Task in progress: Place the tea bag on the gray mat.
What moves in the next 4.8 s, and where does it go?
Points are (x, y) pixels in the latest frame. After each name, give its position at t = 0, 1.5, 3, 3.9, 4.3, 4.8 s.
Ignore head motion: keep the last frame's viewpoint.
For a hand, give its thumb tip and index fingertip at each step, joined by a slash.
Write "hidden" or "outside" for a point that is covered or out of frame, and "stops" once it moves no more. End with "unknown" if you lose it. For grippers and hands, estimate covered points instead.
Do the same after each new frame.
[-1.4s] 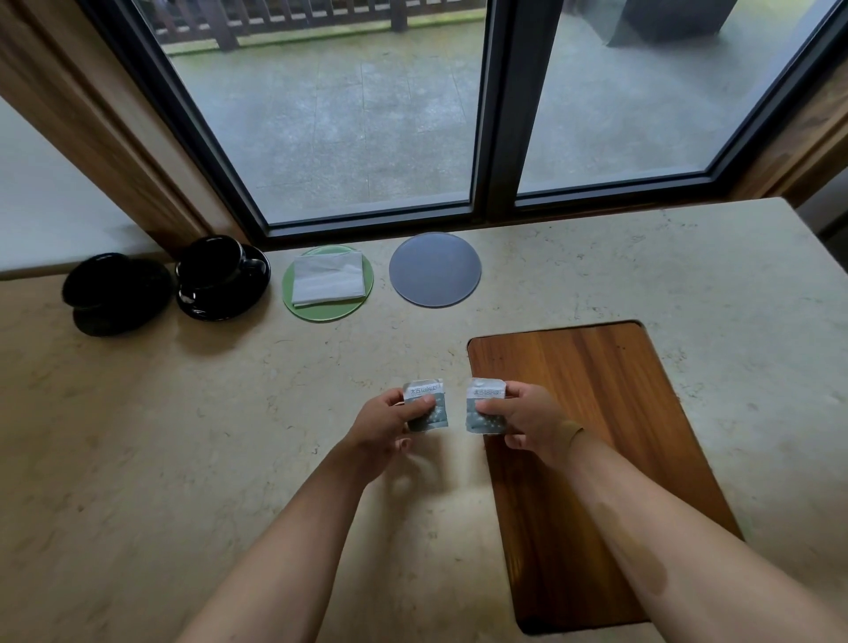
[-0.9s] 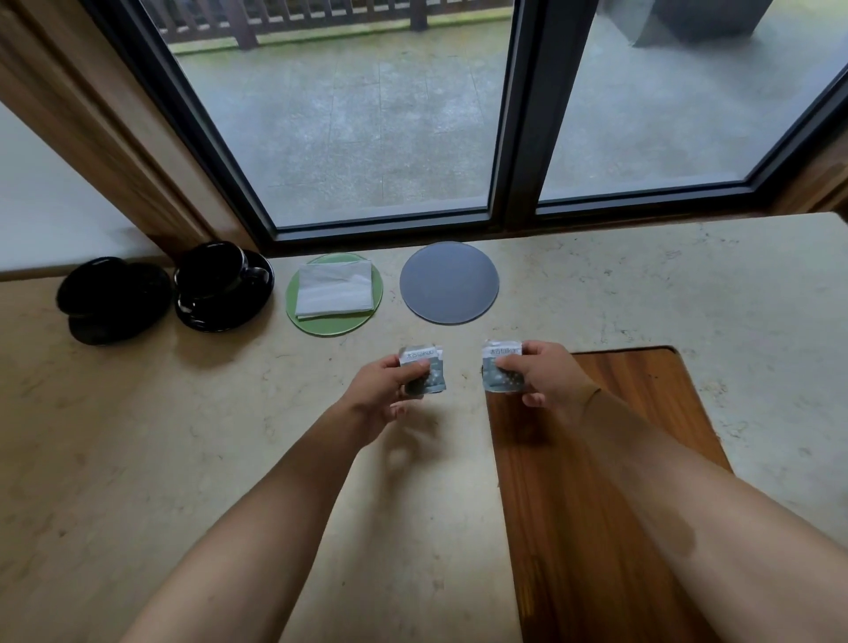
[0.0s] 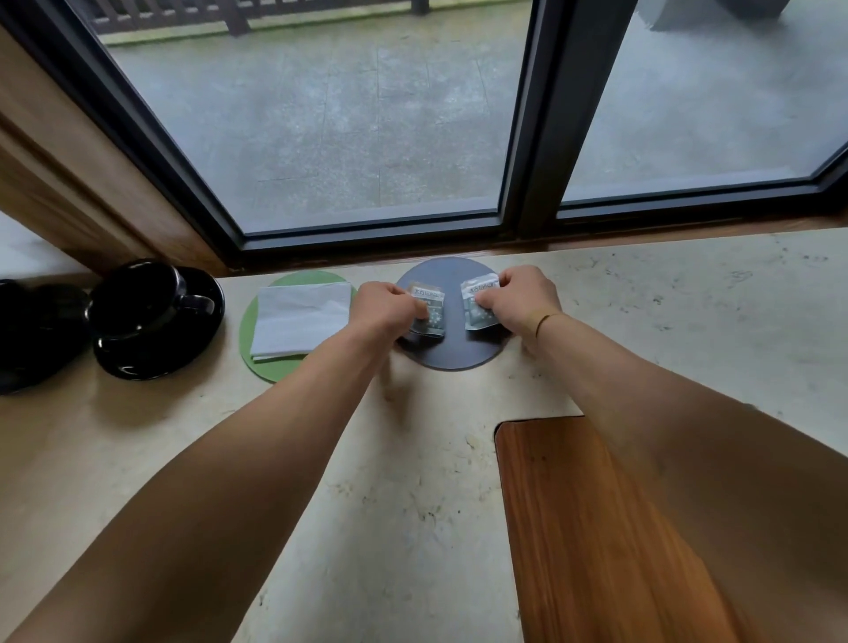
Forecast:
left hand: (424, 314)/(418, 304) (419, 336)/(418, 277) (495, 332)/(481, 275) (494, 331)/(477, 283) (457, 295)/(455, 268) (420, 341)/(420, 312)
right hand: (481, 294)/(486, 291) (412, 340)/(446, 288) (530, 306)/(514, 258) (530, 313)/(496, 278) (527, 301)/(512, 259) (480, 353)/(479, 307)

